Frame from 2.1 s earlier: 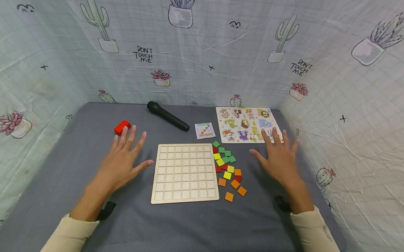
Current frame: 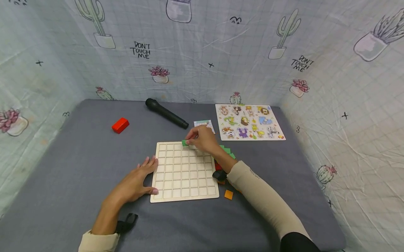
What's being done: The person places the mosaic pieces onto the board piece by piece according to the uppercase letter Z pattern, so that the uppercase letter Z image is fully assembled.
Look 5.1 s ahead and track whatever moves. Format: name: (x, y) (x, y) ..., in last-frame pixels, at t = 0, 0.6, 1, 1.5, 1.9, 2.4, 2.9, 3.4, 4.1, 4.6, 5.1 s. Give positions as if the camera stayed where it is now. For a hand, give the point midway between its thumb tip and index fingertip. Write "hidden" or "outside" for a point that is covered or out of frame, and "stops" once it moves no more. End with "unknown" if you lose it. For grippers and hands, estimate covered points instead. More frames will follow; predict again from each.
green square tile: (185, 143) (170, 146) stops
green square tile: (222, 147) (222, 147) (222, 147) (222, 147) (222, 147) (221, 147) (206, 143) (186, 145) (177, 148) stops
right hand: (184, 142) (169, 145) (171, 146) (203, 143) (220, 147) (220, 147) (207, 143) (187, 144) (178, 147) (190, 147) (218, 148)

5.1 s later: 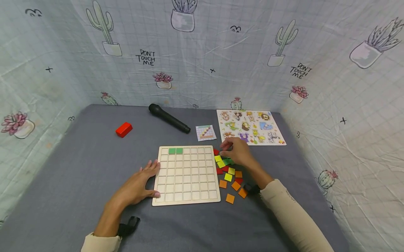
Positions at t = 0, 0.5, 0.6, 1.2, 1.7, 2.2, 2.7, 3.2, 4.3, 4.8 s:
green square tile: (229, 155) (229, 155) (229, 155) (215, 149) (196, 149) (186, 151) stops
right hand: (219, 151) (227, 156) (227, 156) (214, 148) (195, 148) (187, 150) (193, 148) (214, 154) (226, 163) (221, 156)

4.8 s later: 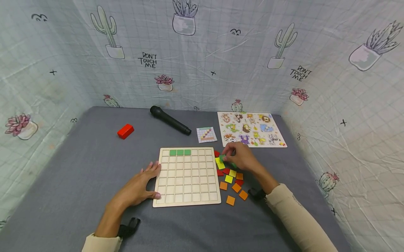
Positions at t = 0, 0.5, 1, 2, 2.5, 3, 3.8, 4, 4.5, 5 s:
green square tile: (222, 158) (208, 153) (196, 152) stops
green square tile: (234, 166) (234, 166) (234, 166) (234, 166) (234, 166) (234, 166) (236, 164) (235, 163) (233, 164) (221, 158)
right hand: (221, 158) (209, 152) (196, 151) (196, 151) (210, 154) (224, 157) (233, 164) (233, 165) (232, 164) (222, 157)

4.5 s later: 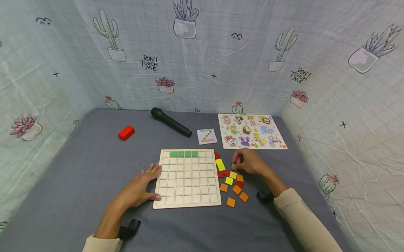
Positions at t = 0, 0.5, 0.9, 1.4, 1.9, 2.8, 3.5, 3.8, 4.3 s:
green square tile: (234, 166) (221, 159) (210, 153) (201, 154) stops
right hand: (232, 166) (222, 158) (211, 153) (202, 152) (202, 152) (215, 156) (214, 152) stops

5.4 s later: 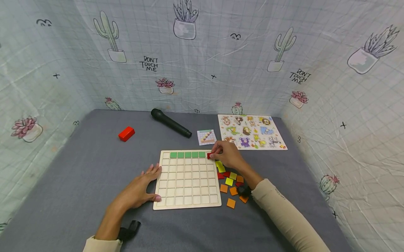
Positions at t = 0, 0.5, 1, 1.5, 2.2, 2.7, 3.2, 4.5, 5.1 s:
red quarter-circle tile: (210, 155) (205, 158) (202, 161) stops
yellow square tile: (219, 164) (219, 164) (219, 164) (219, 164) (220, 164) (218, 160) (207, 159) (195, 161) (195, 161)
right hand: (210, 155) (205, 157) (202, 160) (207, 158) (217, 165) (216, 159) (207, 159) (196, 161) (209, 166)

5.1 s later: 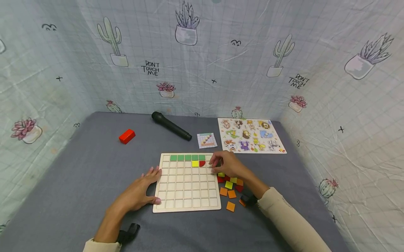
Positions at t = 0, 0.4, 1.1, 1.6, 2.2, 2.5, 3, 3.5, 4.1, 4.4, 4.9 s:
yellow square tile: (221, 174) (221, 174) (221, 173) (219, 169) (216, 165) (215, 163) (206, 163) (199, 164) (194, 168) (191, 169) (188, 171)
right hand: (210, 169) (217, 173) (219, 174) (219, 170) (214, 164) (214, 163) (207, 164) (199, 164) (194, 167) (192, 168) (188, 171)

